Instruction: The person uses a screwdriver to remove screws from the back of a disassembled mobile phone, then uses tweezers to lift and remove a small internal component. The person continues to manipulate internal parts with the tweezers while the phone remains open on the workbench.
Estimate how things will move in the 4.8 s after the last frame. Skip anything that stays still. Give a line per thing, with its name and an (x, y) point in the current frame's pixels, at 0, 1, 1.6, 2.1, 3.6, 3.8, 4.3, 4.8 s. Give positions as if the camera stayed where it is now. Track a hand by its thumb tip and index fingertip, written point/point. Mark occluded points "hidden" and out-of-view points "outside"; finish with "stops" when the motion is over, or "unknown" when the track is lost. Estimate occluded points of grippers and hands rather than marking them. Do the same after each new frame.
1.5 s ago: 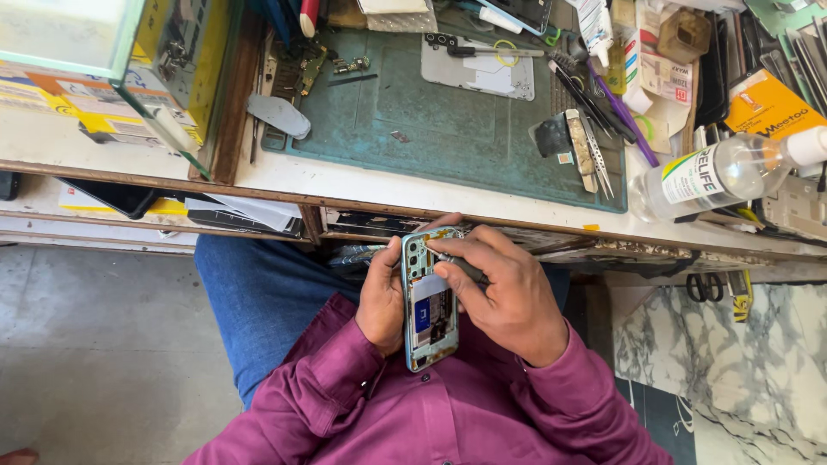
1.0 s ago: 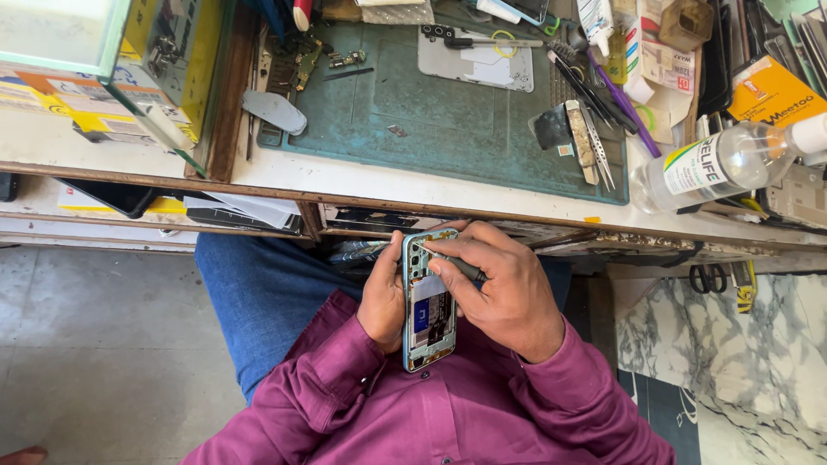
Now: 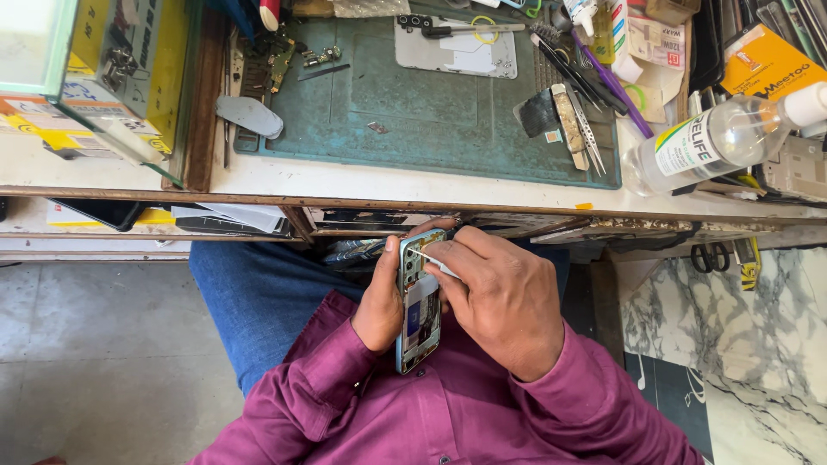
light blue opened smartphone: (420, 302) (423, 314) (442, 310) (432, 316) (422, 314) (409, 299) (382, 287) (355, 266)
gray metal precision screwdriver: (448, 270) (440, 275) (478, 301) (451, 278) hidden (472, 253) (419, 93) (412, 84)
left hand: (389, 233)/(449, 221) (407, 252)/(460, 239) (436, 270)/(475, 252) (422, 259)/(466, 242) (405, 253)/(458, 243) (367, 237)/(431, 219) (317, 215)/(398, 195) (289, 213)/(378, 190)
right hand: (429, 269)/(432, 251) (460, 292)/(446, 259) (474, 303)/(444, 307) (467, 302)/(460, 267) (448, 281)/(442, 262) (452, 248)/(451, 221) (407, 105)/(405, 80) unknown

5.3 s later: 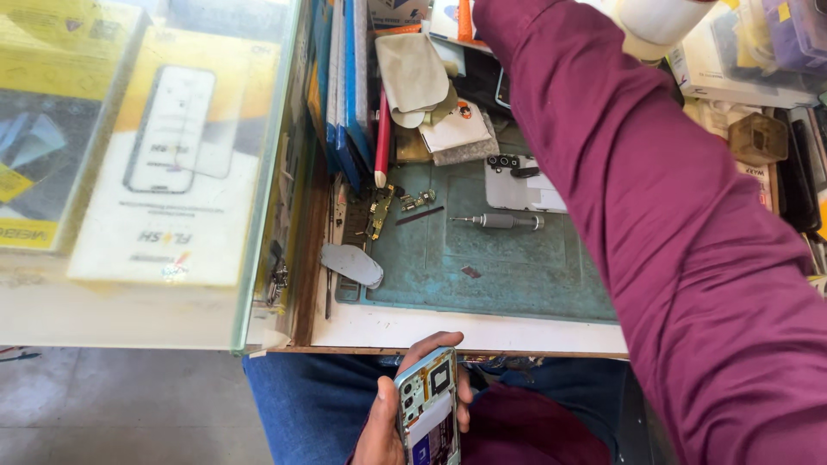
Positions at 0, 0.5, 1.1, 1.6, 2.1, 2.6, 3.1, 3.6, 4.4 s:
light blue opened smartphone: (430, 421) (446, 440) outside outside outside outside outside outside outside
small red screwdriver: hidden hidden outside (555, 456) (548, 454) (552, 462) (543, 456) (540, 454) hidden
left hand: (373, 374)/(456, 341) (388, 383)/(464, 346) (438, 389)/(514, 368) (444, 397)/(513, 375) (460, 399)/(530, 386) (466, 400)/(531, 387) (468, 401)/(534, 388) (470, 400)/(535, 389) (502, 436)/(543, 404)
right hand: (493, 15)/(500, 21) outside/(633, 3) outside/(540, 439) outside/(537, 424) outside/(530, 432) (535, 459)/(514, 422) (536, 457)/(514, 424) (536, 456)/(514, 423) outside/(552, 464)

